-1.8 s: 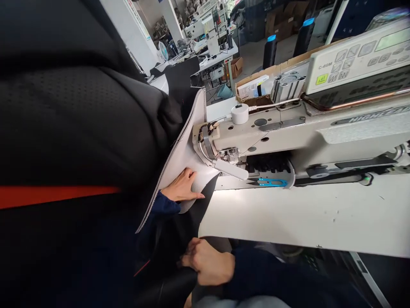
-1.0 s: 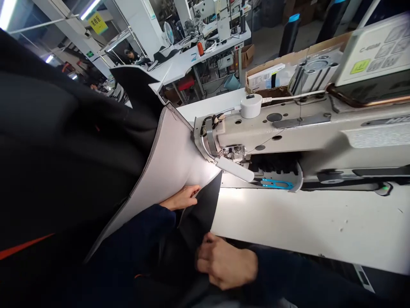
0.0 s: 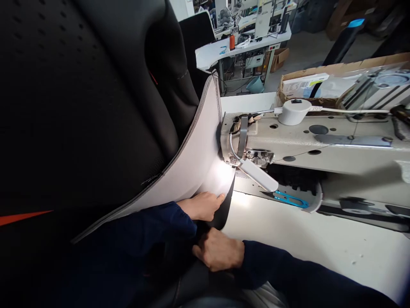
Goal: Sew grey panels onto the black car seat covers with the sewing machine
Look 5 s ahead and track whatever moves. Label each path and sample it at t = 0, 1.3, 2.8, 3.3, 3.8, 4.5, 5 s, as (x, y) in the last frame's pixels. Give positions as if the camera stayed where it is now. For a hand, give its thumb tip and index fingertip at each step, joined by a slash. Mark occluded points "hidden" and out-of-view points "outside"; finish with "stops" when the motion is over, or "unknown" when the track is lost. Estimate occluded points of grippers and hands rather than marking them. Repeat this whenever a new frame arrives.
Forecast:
black car seat cover with grey panels: (131, 150) (147, 141) hidden (149, 175) (140, 160) (137, 123) (136, 181)
left hand: (208, 208)/(224, 194) (223, 184)/(232, 173) unknown
right hand: (201, 257)/(199, 252) (217, 214)/(218, 215) unknown

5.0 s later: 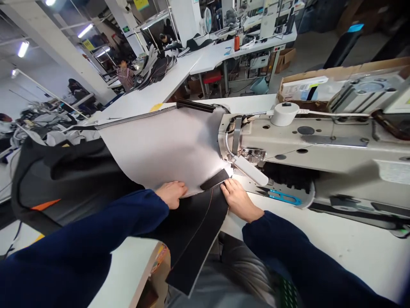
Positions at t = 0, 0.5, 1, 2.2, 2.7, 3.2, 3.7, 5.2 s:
black car seat cover with grey panels: (141, 175) (137, 177) (138, 174) (135, 178) (142, 182) (156, 170) (166, 158) (161, 175)
left hand: (179, 198)/(186, 198) (228, 174)/(226, 169) (223, 181)/(228, 174) (228, 178)/(226, 178) (233, 177)/(231, 179) (174, 183)/(184, 178) (186, 162)/(193, 160) (223, 189)/(230, 176)
right hand: (228, 195)/(221, 184) (227, 193)/(223, 182) (227, 191)/(219, 189) (235, 192)/(228, 192) (233, 211)/(222, 208) (226, 214)/(213, 202) (218, 211)/(211, 199) (217, 228)/(212, 215)

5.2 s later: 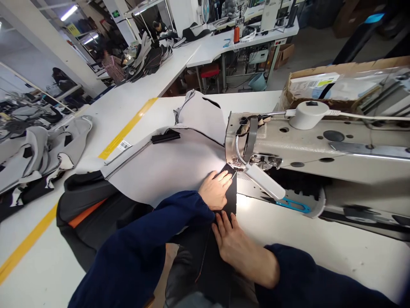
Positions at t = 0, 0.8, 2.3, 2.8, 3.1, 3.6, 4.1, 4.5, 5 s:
black car seat cover with grey panels: (157, 180) (161, 188) (161, 178) (162, 174) (165, 169) (164, 167) (164, 166) (167, 158) (169, 152)
left hand: (226, 195)/(233, 180) (214, 226)/(227, 209) (227, 202)/(231, 185) (228, 194)/(233, 180) (231, 187)/(232, 181) (218, 214)/(232, 208) (216, 208)/(227, 205) (218, 209)/(223, 211) (219, 198)/(226, 199)
right hand: (220, 238)/(213, 224) (218, 239)/(213, 225) (222, 218)/(220, 218) (222, 217)/(215, 213) (226, 210)/(220, 206) (214, 241)/(212, 225) (205, 234)/(208, 216) (198, 236)/(208, 216) (202, 219)/(208, 203)

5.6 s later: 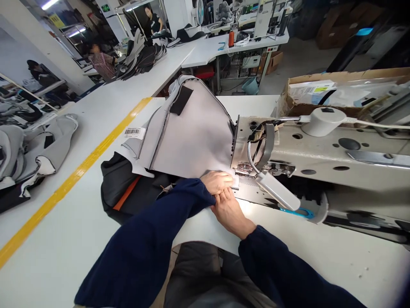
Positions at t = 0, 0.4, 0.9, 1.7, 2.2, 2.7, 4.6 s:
black car seat cover with grey panels: (172, 147) (175, 140) (172, 145) (167, 153) (141, 215) (150, 214) outside
left hand: (225, 187)/(232, 186) (226, 177)/(233, 175) (229, 177)/(236, 175) (190, 177)/(198, 162) (127, 214)/(145, 197) (171, 151)/(166, 154) unknown
right hand: (211, 203)/(214, 193) (211, 189)/(215, 180) (214, 187)/(215, 178) (217, 195)/(213, 189) (203, 183)/(205, 168) (207, 185)/(210, 186) (21, 274)/outside

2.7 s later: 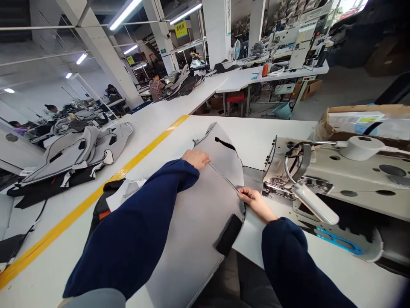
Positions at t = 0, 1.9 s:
black car seat cover with grey panels: (186, 210) (53, 167)
left hand: (209, 160)/(204, 162) (77, 78)/(72, 81)
right hand: (238, 195)/(239, 197) (145, 208)/(122, 195)

